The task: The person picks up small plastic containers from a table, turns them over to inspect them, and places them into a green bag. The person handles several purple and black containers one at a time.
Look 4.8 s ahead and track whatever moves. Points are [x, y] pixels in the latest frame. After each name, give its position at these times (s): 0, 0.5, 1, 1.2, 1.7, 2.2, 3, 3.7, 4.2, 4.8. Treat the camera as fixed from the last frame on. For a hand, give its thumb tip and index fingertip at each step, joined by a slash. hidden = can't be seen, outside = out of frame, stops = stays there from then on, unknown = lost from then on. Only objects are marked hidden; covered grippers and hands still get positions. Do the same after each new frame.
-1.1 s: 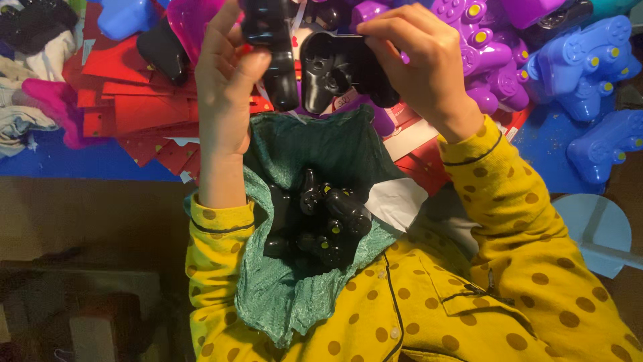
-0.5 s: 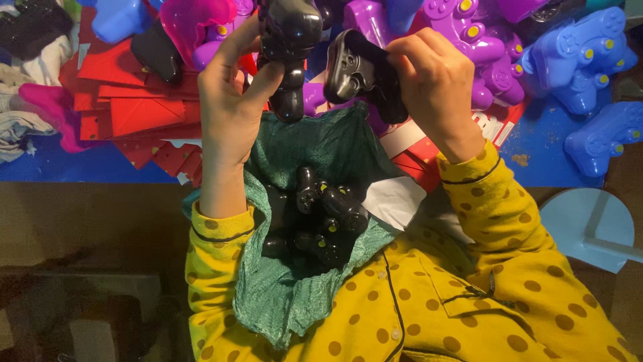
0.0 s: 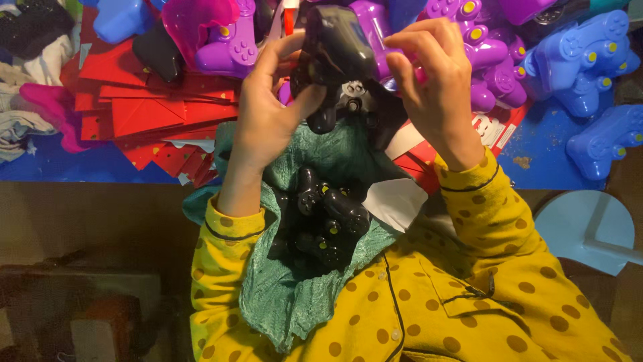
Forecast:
black controller-shaped container: [334, 58] [344, 86] [346, 180] stops
black controller-shaped lid with yellow buttons: [370, 106] [370, 106] [370, 106] [361, 101] [386, 84] [354, 91] [355, 92] [376, 92] [419, 63] [398, 81]
black controller-shaped container base: [374, 110] [374, 110] [374, 110] [361, 103] [376, 78] [342, 90] [346, 97] [369, 99] [334, 80] [332, 83]
left hand: [324, 88]/[307, 35] [322, 103]/[301, 45] [308, 134]/[304, 101] [334, 139]/[331, 111] [361, 128]/[349, 63] [367, 128]/[348, 83] [372, 128]/[349, 58] [390, 123]/[345, 55] [357, 112]/[329, 35] [346, 117]/[329, 46]
right hand: [395, 58]/[393, 43] [386, 122]/[384, 78] [383, 167]/[383, 141] [364, 149]/[393, 85] [432, 103]/[381, 104] [382, 142]/[388, 138] [361, 137]/[371, 124] [411, 106]/[414, 104] [492, 56]/[454, 35] [466, 65]/[432, 47]

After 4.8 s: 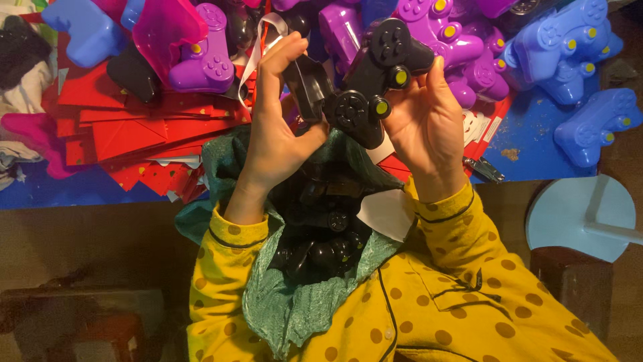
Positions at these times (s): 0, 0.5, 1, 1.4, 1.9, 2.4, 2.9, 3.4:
black controller-shaped lid with yellow buttons: [377, 80] [368, 89] [370, 75] [375, 108] [345, 106] [357, 102] [363, 103] [367, 109]
black controller-shaped container base: [308, 88] [320, 119] [312, 116] [323, 120] [317, 120] [329, 105] [346, 100] [352, 104]
left hand: [327, 121]/[302, 52] [325, 117]/[313, 62] [318, 103]/[313, 67] [304, 88]/[315, 60] [296, 84]/[322, 79] [295, 85]/[327, 80] [309, 111]/[340, 100] [386, 168]/[341, 89]
right hand: [444, 59]/[409, 43] [433, 64]/[394, 47] [389, 84]/[434, 46] [364, 104]/[364, 58] [365, 140]/[357, 71] [366, 125]/[369, 81] [370, 125]/[371, 92] [370, 115]/[374, 100]

